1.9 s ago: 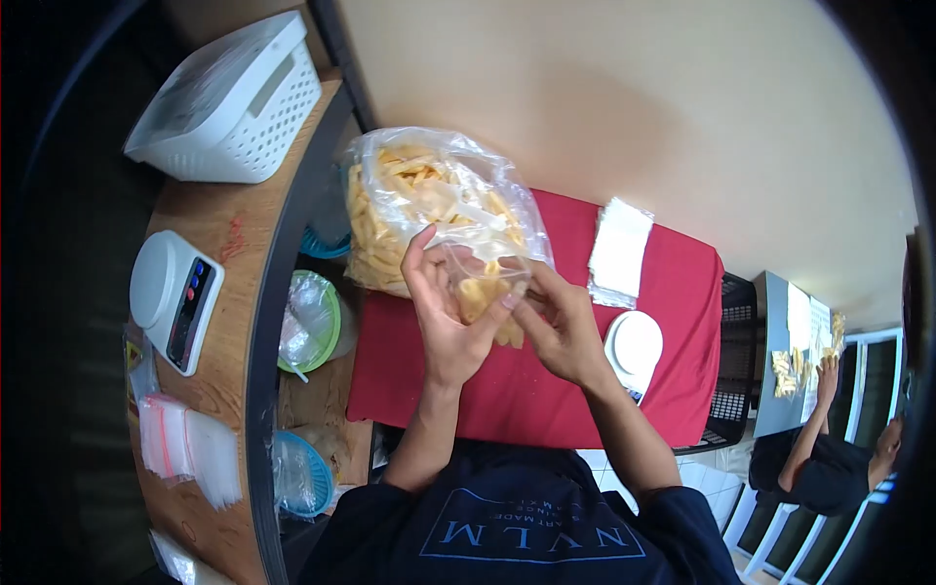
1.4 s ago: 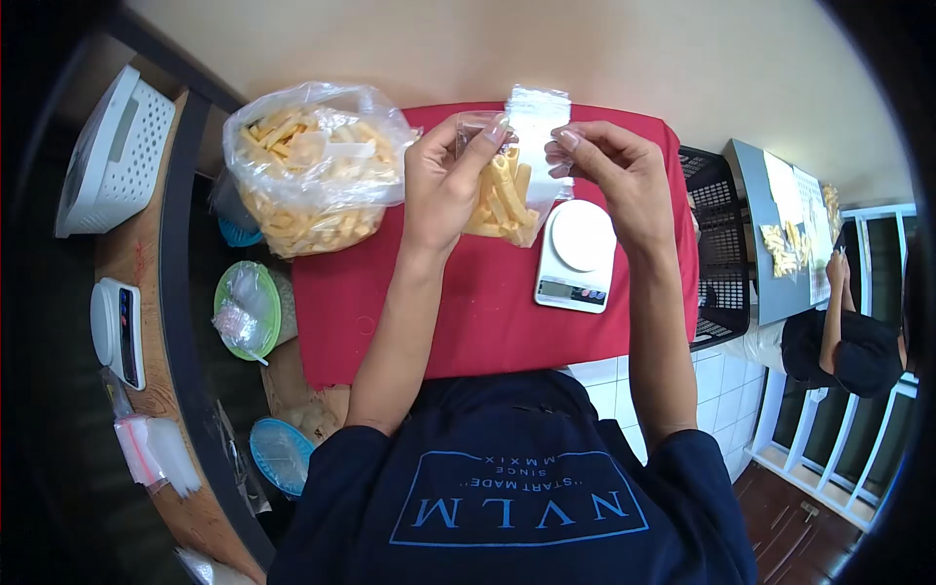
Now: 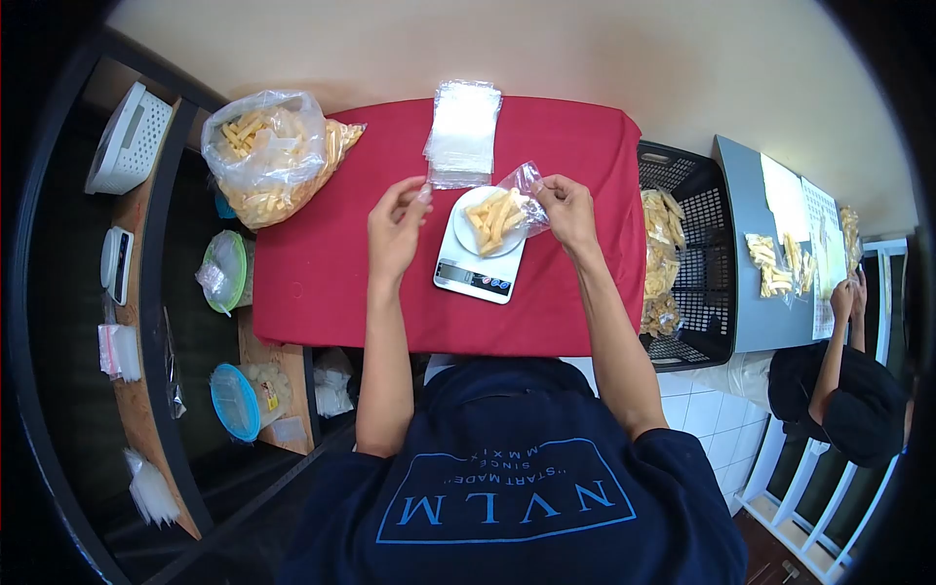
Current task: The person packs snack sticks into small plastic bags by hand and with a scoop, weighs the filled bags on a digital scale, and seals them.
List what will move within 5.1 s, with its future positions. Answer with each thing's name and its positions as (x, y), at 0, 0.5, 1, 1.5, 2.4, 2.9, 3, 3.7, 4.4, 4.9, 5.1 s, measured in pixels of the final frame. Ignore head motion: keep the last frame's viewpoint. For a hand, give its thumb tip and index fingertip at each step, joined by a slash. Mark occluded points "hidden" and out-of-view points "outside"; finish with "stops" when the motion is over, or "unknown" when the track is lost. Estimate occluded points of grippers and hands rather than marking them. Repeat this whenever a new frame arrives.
small clear zip bag of snack sticks: (505, 214) (501, 215) (501, 215) (501, 215) (519, 215) (547, 223) (554, 225) (493, 237) (547, 264) (531, 232) (598, 258)
left hand: (426, 195)/(426, 180) (375, 245)/(379, 238) (366, 243)/(374, 241) unknown
right hand: (534, 186)/(531, 188) (566, 183)/(575, 185) (585, 199)/(584, 204) (581, 197)/(576, 204) (526, 179)/(518, 180) (576, 171)/(574, 175) (587, 184)/(589, 191) (646, 239)/(656, 232) (580, 234)/(579, 236) (636, 278)/(655, 239) (625, 265)/(624, 236)

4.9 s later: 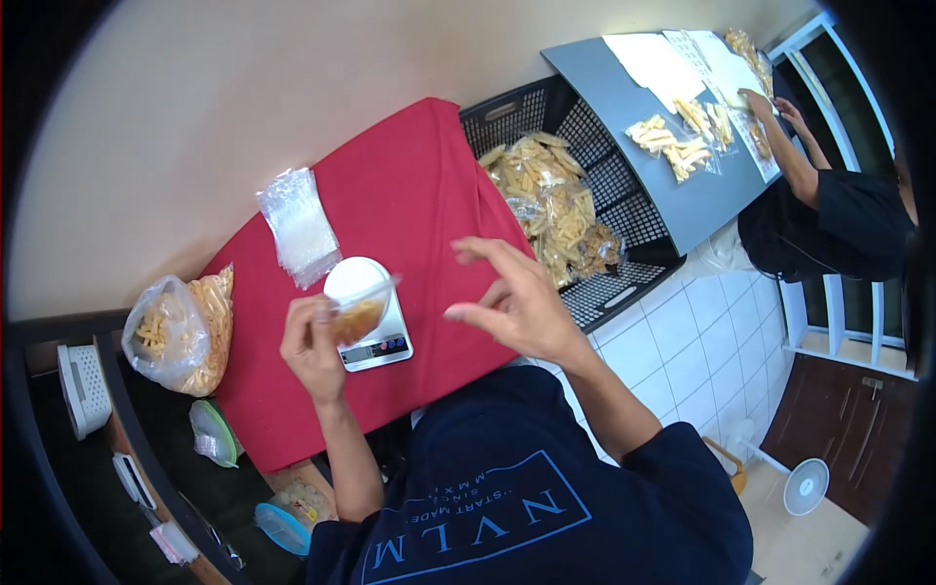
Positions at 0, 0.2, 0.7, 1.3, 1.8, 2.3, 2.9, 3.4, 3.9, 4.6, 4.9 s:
small clear zip bag of snack sticks: (358, 313) (424, 302) (561, 199) hidden hidden hidden hidden hidden hidden hidden hidden
small clear zip bag: hidden hidden hidden (297, 219) (290, 219) (257, 245) (232, 411) (250, 453) (232, 484) (214, 460) (205, 455)
left hand: (322, 305)/(332, 308) (433, 308)/(424, 287) (324, 365)/(315, 350) (279, 222)/(260, 233) (262, 227)/(259, 231) (233, 271)/(233, 263) (222, 418)/(212, 426) (246, 464)/(253, 471) (221, 505)/(224, 505) (223, 463)/(187, 450) (199, 445)/(179, 436)
right hand: (460, 307)/(460, 252) (450, 295)/(428, 271) (560, 184)/(554, 187) (549, 202)/(549, 204) (595, 212)/(587, 207) (334, 222)/(317, 183) (244, 384)/(250, 381) (226, 435)/(227, 433) (230, 457)/(220, 468) (208, 470)/(207, 447) (148, 383)/(155, 370)

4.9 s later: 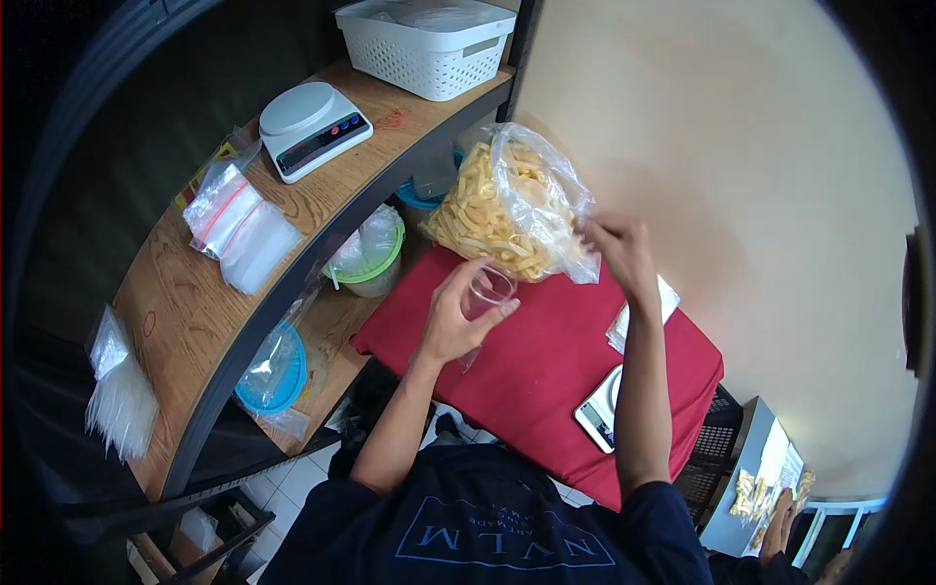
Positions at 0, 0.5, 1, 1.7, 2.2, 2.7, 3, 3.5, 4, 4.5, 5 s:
small clear zip bag: (481, 309) (483, 297) (457, 226) (478, 223) (478, 215) (494, 217) (497, 216) (501, 216) (540, 241) (607, 270) (637, 292)
translucent plastic scoop: (550, 222) (543, 194) (517, 200) (519, 205) (534, 203) (542, 210) (554, 207) (554, 211) (593, 206) (652, 235) (676, 277)
left hand: (508, 305)/(494, 262) (500, 280)/(489, 256) (449, 196)/(454, 188) (491, 196)/(477, 179) (498, 196)/(484, 179) (515, 200)/(505, 179) (518, 200)/(508, 179) (517, 198)/(513, 179) (566, 235)/(541, 188) (629, 281)/(604, 220) (656, 306)/(635, 249)
right hand: (578, 226)/(579, 229) (565, 198)/(561, 191) (532, 203)/(520, 194) (519, 209)/(510, 209) (553, 201)/(544, 196) (559, 210)/(548, 210) (571, 208)/(562, 208) (573, 211)/(566, 212) (614, 212)/(605, 212) (677, 246)/(668, 248) (697, 295)/(686, 286)

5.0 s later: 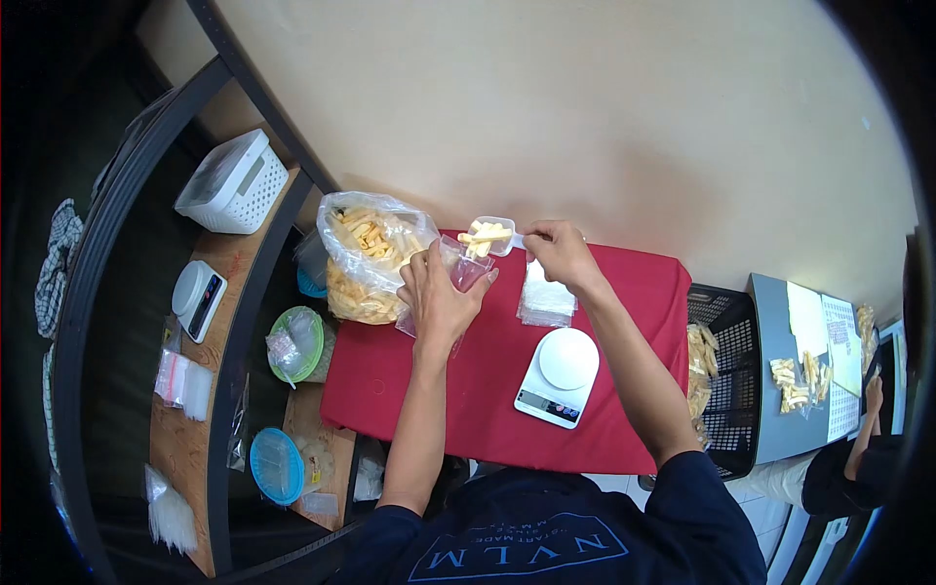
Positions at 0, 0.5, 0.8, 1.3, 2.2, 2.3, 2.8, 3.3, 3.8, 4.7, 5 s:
small clear zip bag: (453, 281) (488, 282) (494, 283) (494, 304) (551, 325) (554, 325) (533, 333) (401, 343) (331, 322) (329, 311) (325, 309)
translucent plastic scoop: (499, 237) (533, 248) (544, 256) (551, 280) (580, 278) (582, 279) (566, 296) (438, 225) (351, 220) (362, 242) (362, 244)
left hand: (488, 278)/(433, 243) (524, 290)/(475, 248) (526, 296)/(483, 247) (537, 319)/(514, 267) (577, 331)/(542, 279) (579, 332)/(545, 280) (561, 334)/(528, 286) (420, 347)/(409, 297) (332, 311)/(326, 282) (327, 306)/(329, 280) (320, 305)/(324, 278)
right hand: (529, 239)/(521, 236) (567, 252)/(559, 247) (578, 261)/(567, 260) (580, 264)/(572, 267) (590, 249)/(592, 245) (592, 250)/(595, 244) (578, 274)/(578, 262) (458, 208)/(462, 207) (364, 215)/(358, 209) (373, 230)/(376, 232) (373, 235)/(373, 240)

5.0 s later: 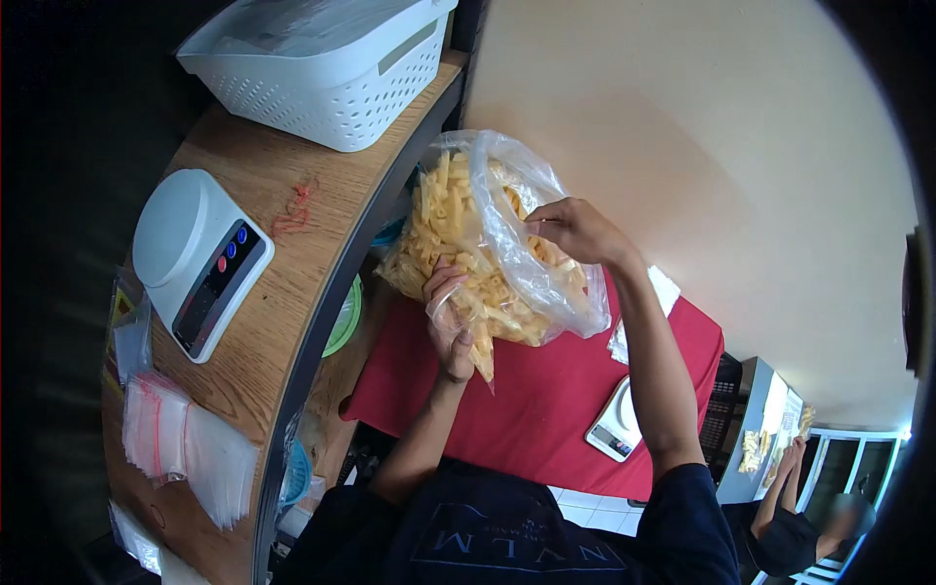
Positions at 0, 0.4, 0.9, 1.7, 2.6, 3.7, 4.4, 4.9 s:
small clear zip bag: (468, 333) (472, 333) (488, 331) (480, 333) (501, 297) (464, 353) (625, 367) (652, 422)
translucent plastic scoop: (512, 230) (522, 201) (517, 231) (527, 245) (594, 237) (565, 228) hidden hidden
left hand: (471, 333)/(459, 273) (470, 332)/(454, 275) (490, 340)/(469, 279) (485, 338)/(462, 279) (530, 311)/(493, 225) (433, 353)/(455, 232) (654, 343)/(668, 316) (686, 394)/(689, 393)
right hand: (539, 229)/(529, 232) (555, 207)/(542, 198) (549, 237)/(540, 238) (544, 237)/(539, 243) (640, 230)/(625, 235) (592, 238)/(592, 229) (680, 360)/(676, 341) (692, 423)/(698, 401)

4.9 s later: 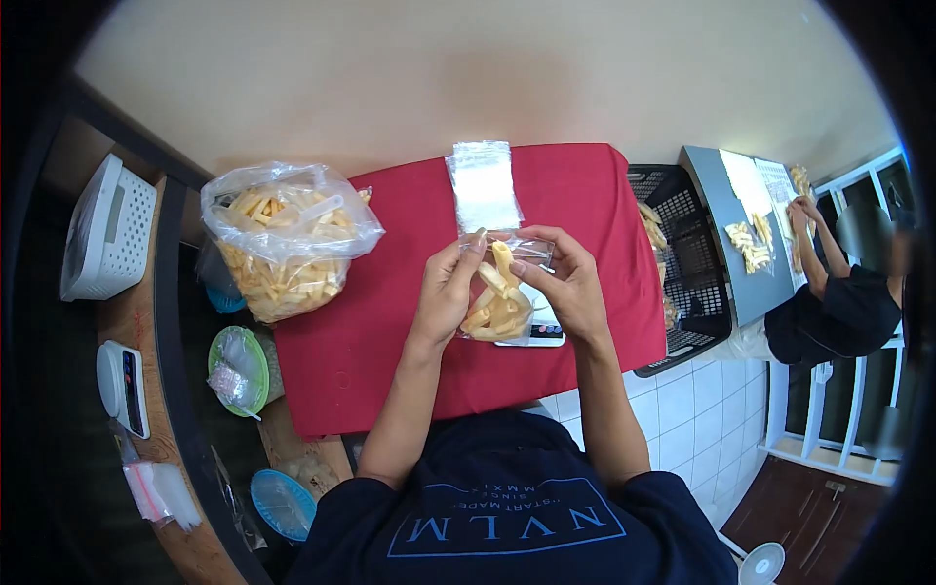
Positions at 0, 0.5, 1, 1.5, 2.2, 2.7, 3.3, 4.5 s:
small clear zip bag: (500, 292) (556, 312) (551, 325) (543, 266) (543, 261) (543, 261) (543, 261) (585, 280)
left hand: (477, 242)/(501, 236) (552, 254)/(571, 243) (565, 263)/(577, 256) (449, 297)/(454, 285) (432, 322)/(431, 314) (433, 316)/(449, 331) (438, 312)/(453, 324) (603, 247)/(602, 248)
right hand: (512, 268)/(514, 237) (583, 291)/(585, 266) (580, 302)/(573, 281) (579, 245)/(581, 238) (629, 273)/(625, 274) (635, 276)/(628, 296) (643, 280)/(636, 290) (649, 264)/(644, 266)

